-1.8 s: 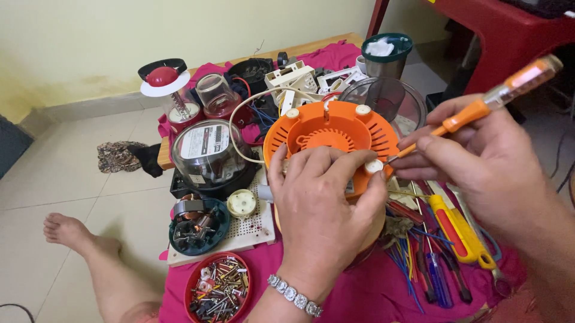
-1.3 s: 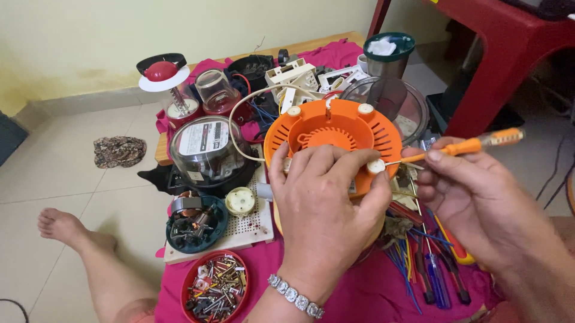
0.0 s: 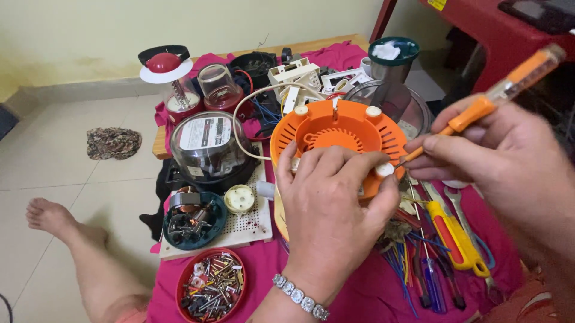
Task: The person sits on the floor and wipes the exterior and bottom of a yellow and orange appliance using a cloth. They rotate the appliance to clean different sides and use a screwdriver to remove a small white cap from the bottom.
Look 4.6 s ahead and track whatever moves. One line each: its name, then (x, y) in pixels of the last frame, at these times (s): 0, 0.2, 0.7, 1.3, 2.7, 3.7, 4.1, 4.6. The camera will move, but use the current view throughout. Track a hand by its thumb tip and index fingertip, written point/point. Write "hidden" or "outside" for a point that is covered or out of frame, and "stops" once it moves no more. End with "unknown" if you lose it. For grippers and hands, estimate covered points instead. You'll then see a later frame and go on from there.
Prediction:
orange tester screwdriver: (476, 109) (472, 133) (444, 168) (457, 155) (433, 169) (422, 192) (414, 208) (414, 208)
small white cap: (385, 170) (387, 169) (381, 168) (359, 160) (354, 149) (360, 154) (376, 147) (373, 136)
grey cloth rag: (395, 232) (395, 232) (395, 232) (395, 232) (395, 232) (394, 219) (410, 148) (384, 141)
left hand: (389, 178)/(382, 161) (390, 178)/(384, 162) (387, 177)/(378, 160) (360, 172)/(357, 152) (359, 162)/(348, 146) (363, 166)/(354, 148) (378, 159)/(368, 145) (371, 149)/(370, 143)
right hand: (438, 147)/(438, 131) (447, 149)/(436, 142) (439, 167)/(432, 163) (456, 155)/(439, 154) (428, 179)/(422, 182) (403, 219)/(398, 213) (434, 137)/(421, 127) (399, 158)/(391, 138)

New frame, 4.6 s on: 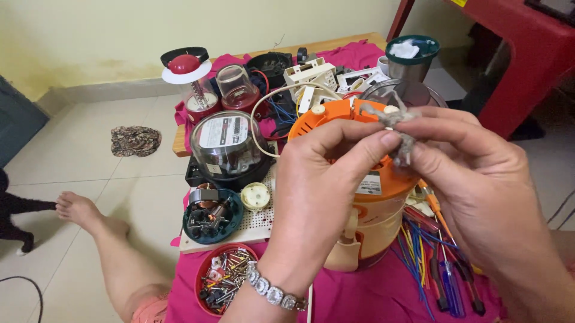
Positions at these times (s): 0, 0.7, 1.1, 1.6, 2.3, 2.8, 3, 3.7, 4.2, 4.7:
small white cap: (390, 130) (402, 137) (397, 123) (406, 143) (398, 140) (394, 144) (377, 122) (395, 131) (387, 111) (398, 124)
grey cloth rag: (401, 133) (417, 151) (409, 138) (412, 151) (401, 138) (395, 130) (388, 130) (405, 137) (391, 126) (403, 137)
left hand: (387, 142)/(387, 137) (393, 154)/(397, 132) (388, 142)/(391, 130) (395, 161)/(398, 146) (399, 164)/(397, 144) (388, 159)/(389, 150) (370, 137)/(370, 128) (381, 155)/(387, 136) (384, 132)/(382, 112) (392, 149)/(391, 129)
right hand: (416, 153)/(408, 133) (426, 139)/(409, 126) (423, 126)/(417, 111) (427, 127)/(421, 124) (416, 124)/(417, 104) (410, 126)/(408, 99) (415, 119)/(401, 112) (416, 117)/(393, 116) (409, 117)/(389, 114) (410, 116)/(386, 121)

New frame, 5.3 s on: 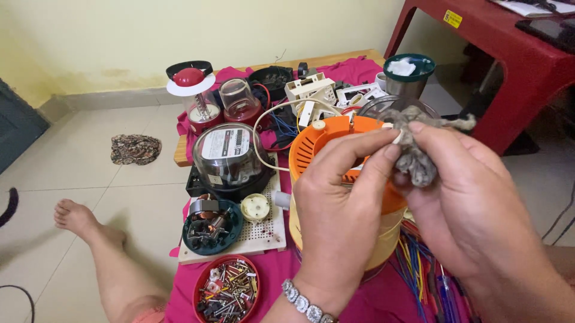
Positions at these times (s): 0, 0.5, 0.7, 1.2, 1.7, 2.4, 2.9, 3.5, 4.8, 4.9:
small white cap: (397, 136) (377, 121) (392, 126) (392, 129) (389, 130) (392, 132) (376, 133) (396, 132) (415, 134) (413, 133)
grey cloth rag: (414, 146) (407, 131) (407, 137) (408, 145) (419, 127) (414, 132) (408, 122) (425, 122) (442, 122) (443, 121)
left hand: (392, 157)/(395, 139) (359, 133)/(368, 121) (375, 135)/(389, 134) (374, 137)/(394, 139) (371, 140)/(393, 145) (380, 143)/(386, 142) (359, 135)/(374, 132) (393, 146)/(395, 128) (408, 152)/(410, 127) (410, 151)/(409, 130)
right hand: (423, 127)/(398, 132) (431, 124)/(415, 115) (424, 127)/(411, 113) (409, 147)/(403, 123) (434, 110)/(396, 116) (414, 136)/(402, 126) (408, 157)/(391, 116) (426, 136)/(410, 129) (435, 122)/(423, 126) (436, 119)/(426, 128)

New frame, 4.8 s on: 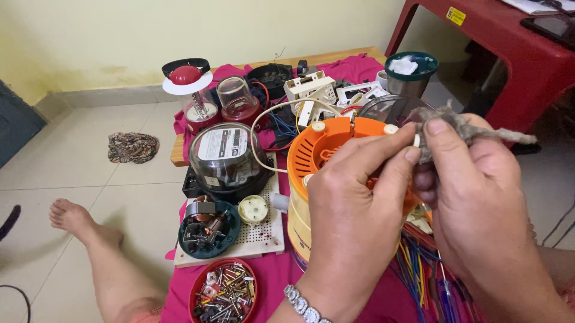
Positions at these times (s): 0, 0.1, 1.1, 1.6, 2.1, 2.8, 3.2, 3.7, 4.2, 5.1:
small white cap: (417, 141) (415, 140) (408, 141) (399, 142) (362, 148) (357, 154) stops
grey cloth rag: (445, 127) (446, 126) (435, 119) (434, 119) (451, 157) (418, 168) (429, 169) (417, 177) (428, 186) (411, 165)
left hand: (410, 160)/(412, 133) (411, 158)/(411, 136) (397, 150)/(407, 134) (385, 149)/(396, 136) (351, 155)/(350, 149) (350, 162)/(348, 153) stops
right hand: (437, 128)/(425, 131) (439, 124)/(427, 134) (445, 121)/(413, 129) (441, 111)/(406, 125) (451, 175)/(455, 154) (413, 184)/(422, 186) (435, 174)/(423, 165) (411, 180)/(408, 160) (418, 205)/(411, 186) (412, 186)/(405, 172)

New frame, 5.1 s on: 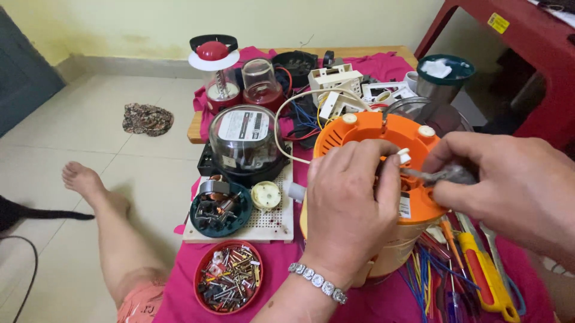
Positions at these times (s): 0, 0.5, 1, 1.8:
grey cloth rag: (449, 176) (437, 174) (440, 172) (469, 194)
left hand: (393, 163)/(392, 155) (390, 163)/(387, 155) (388, 166)/(387, 157) (400, 174)/(394, 165)
right hand: (449, 197)/(440, 182) (439, 193)/(441, 175) (441, 192)/(444, 169) (453, 195)/(452, 177)

